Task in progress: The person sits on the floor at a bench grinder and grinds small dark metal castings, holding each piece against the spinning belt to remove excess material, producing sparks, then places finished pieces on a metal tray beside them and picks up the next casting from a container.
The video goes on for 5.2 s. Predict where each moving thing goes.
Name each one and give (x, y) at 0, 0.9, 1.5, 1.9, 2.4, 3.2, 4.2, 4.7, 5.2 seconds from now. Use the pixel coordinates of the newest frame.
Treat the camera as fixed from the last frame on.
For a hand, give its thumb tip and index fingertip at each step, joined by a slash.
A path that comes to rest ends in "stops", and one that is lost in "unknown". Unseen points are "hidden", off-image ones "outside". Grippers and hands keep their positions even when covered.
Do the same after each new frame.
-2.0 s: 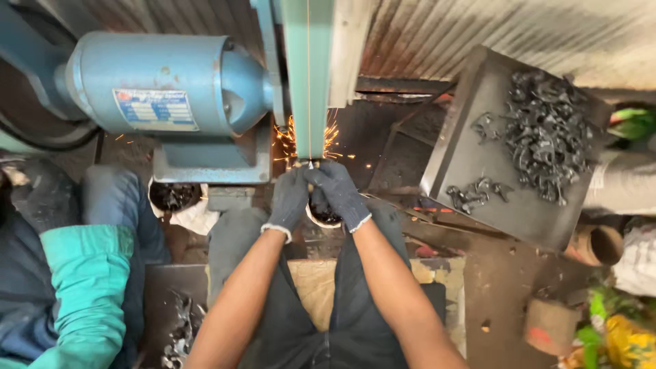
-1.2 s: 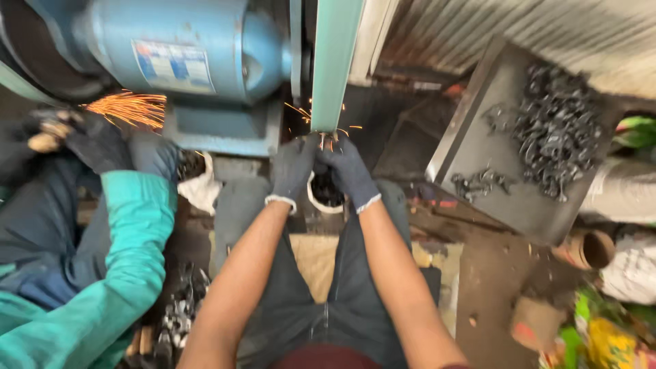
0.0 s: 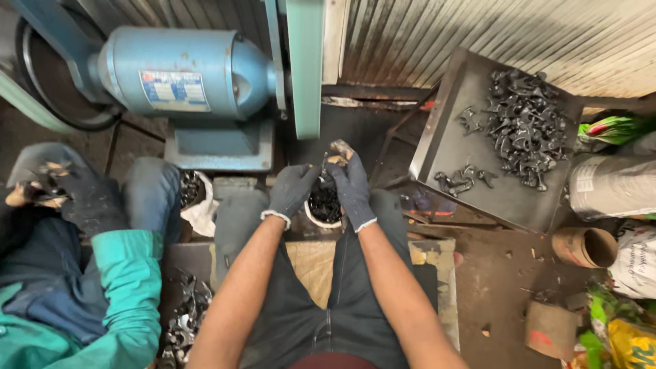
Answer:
small dark metal casting: hidden hidden hidden (333, 167) (310, 157) (318, 151) (308, 154) (321, 149) (311, 164)
left hand: (320, 165)/(315, 174) (331, 204)/(326, 196) (334, 198)/(333, 182) (324, 181)/(322, 167) (301, 158)/(299, 169) (316, 152)/(312, 161) (305, 155)/(302, 173) (319, 155)/(315, 151) (309, 163)/(305, 170)
right hand: (330, 164)/(334, 146) (480, 181)/(494, 171) (334, 203)/(346, 184) (338, 178)/(333, 178) (316, 160)/(313, 160) (328, 154)/(322, 151) (316, 160)/(315, 160) (328, 158)/(325, 159) (323, 167)/(319, 167)

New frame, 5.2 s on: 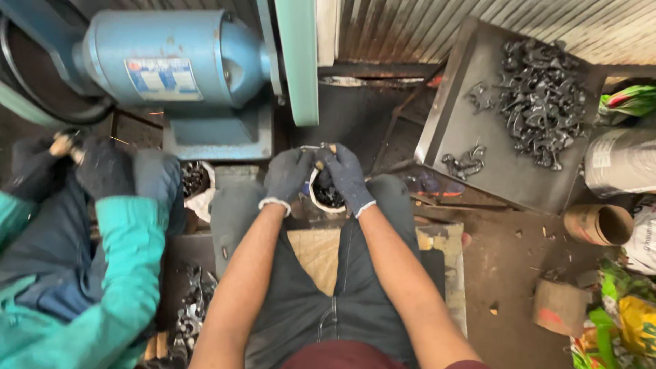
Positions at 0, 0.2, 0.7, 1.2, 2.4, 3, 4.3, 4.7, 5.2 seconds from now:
small dark metal casting: (312, 149) (303, 137) (320, 138) (338, 135) (309, 138) (310, 139) (334, 147) (330, 150) (325, 130)
left hand: (309, 148)/(305, 156) (299, 147)/(297, 153) (315, 143)/(310, 152) (326, 138)/(322, 145) (305, 144)/(310, 151) (302, 138)/(298, 148) (323, 156)/(317, 163) (325, 159)/(317, 170) (320, 152)/(327, 148)
right hand: (324, 151)/(319, 152) (314, 144)/(310, 144) (329, 138)/(325, 139) (340, 142)/(343, 133) (307, 144)/(300, 136) (307, 145)/(301, 135) (328, 160)/(334, 136) (336, 151)/(340, 136) (332, 122)/(332, 115)

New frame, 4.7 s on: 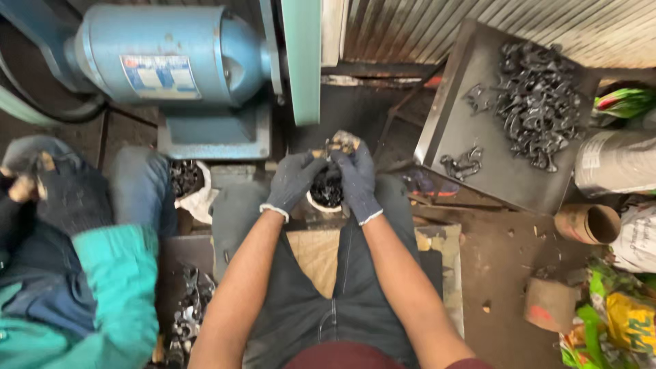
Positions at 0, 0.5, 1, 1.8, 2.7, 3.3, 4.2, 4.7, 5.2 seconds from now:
small dark metal casting: (329, 150) (324, 129) hidden hidden hidden hidden hidden hidden hidden
small dark metal casting: hidden hidden hidden (336, 174) (307, 141) (307, 133) (311, 134) (320, 138) (322, 146)
left hand: (324, 158)/(316, 170) (320, 152)/(326, 148) (358, 214)/(359, 211) (333, 177)/(331, 160) (296, 146)/(295, 152) (304, 139)/(300, 144) (308, 138)/(313, 146) (315, 141)/(313, 154) (315, 158)/(310, 152)
right hand: (335, 151)/(339, 136) (331, 121)/(332, 114) (470, 151)/(484, 146) (336, 180)/(334, 171) (311, 146)/(308, 147) (318, 143)/(313, 140) (320, 141)/(320, 139) (326, 147)/(323, 151) (328, 151)/(322, 148)

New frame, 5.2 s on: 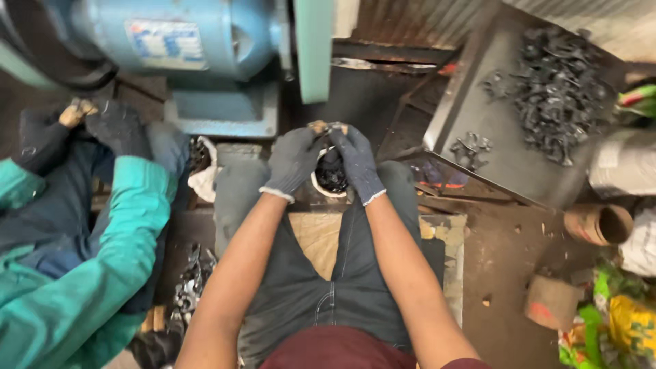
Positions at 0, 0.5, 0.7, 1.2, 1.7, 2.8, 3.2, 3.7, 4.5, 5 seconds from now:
small dark metal casting: (330, 128) (310, 123) (314, 122) (324, 114) (336, 129) (318, 116) (323, 121) (326, 137) (333, 132) (333, 108)
left hand: (322, 139)/(318, 133) (309, 129)/(303, 135) (308, 124)/(301, 128) (321, 121)/(315, 131) (328, 128)/(322, 132) (312, 127)/(316, 135) (315, 124)/(317, 126) (317, 134)/(316, 145) (327, 135)/(321, 143) (332, 126)/(333, 133)
right hand: (336, 133)/(330, 130) (323, 130)/(320, 131) (320, 122)/(321, 124) (335, 116)/(331, 114) (337, 137)/(344, 116) (317, 129)/(311, 120) (318, 132)/(314, 119) (320, 153)/(317, 127) (335, 138)/(336, 121) (342, 100)/(341, 92)

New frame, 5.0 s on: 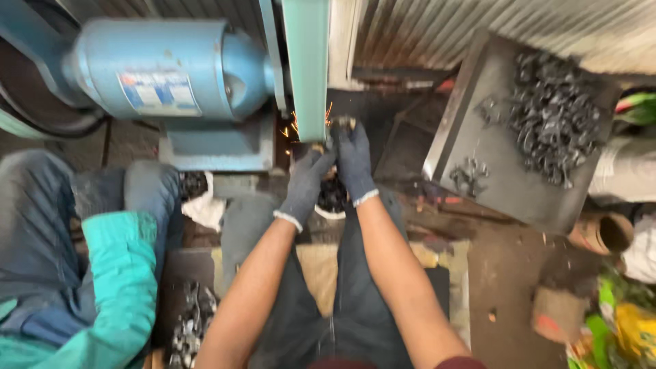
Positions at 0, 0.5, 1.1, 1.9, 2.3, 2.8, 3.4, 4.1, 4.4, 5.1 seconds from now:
small dark metal casting: hidden hidden (405, 146) (322, 162) (312, 150) (325, 154) (340, 158) (309, 147) (328, 147) (314, 157)
left hand: (329, 158)/(330, 163) (335, 186)/(326, 183) (352, 183)/(357, 176) (321, 162)/(310, 165) (303, 152)/(301, 161) (319, 157)/(314, 158) (333, 162)/(321, 169) (304, 150)/(306, 161) (320, 151)/(318, 160) (309, 156)/(304, 165)
right hand: (338, 130)/(336, 122) (452, 161)/(470, 152) (398, 153)/(409, 140) (330, 162)/(323, 159) (316, 154)/(312, 154) (331, 162)/(327, 155) (346, 161)/(346, 149) (316, 152)/(314, 151) (331, 156)/(329, 157) (323, 161)/(320, 164)

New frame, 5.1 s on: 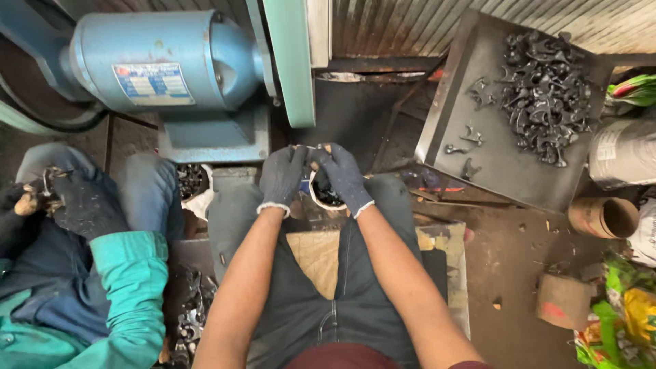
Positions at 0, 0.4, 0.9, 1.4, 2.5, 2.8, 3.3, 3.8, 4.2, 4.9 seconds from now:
small dark metal casting: (309, 148) (301, 138) (313, 134) (321, 150) (315, 142) (315, 141) (318, 153) (310, 138) (325, 153) (330, 138)
left hand: (303, 146)/(299, 156) (300, 144)/(296, 152) (313, 140)/(310, 151) (318, 149)/(312, 152) (307, 147)/(309, 153) (307, 145)/(305, 149) (308, 151)/(311, 161) (304, 145)/(310, 149) (318, 153)/(316, 161) (317, 154)/(321, 152)
right hand: (317, 152)/(315, 155) (313, 142)/(313, 144) (326, 134)/(324, 132) (321, 162)/(328, 143) (314, 158)/(306, 143) (311, 154)/(306, 138) (313, 171)/(308, 146) (307, 147)/(300, 139) (328, 154)/(329, 135) (345, 138)/(348, 125)

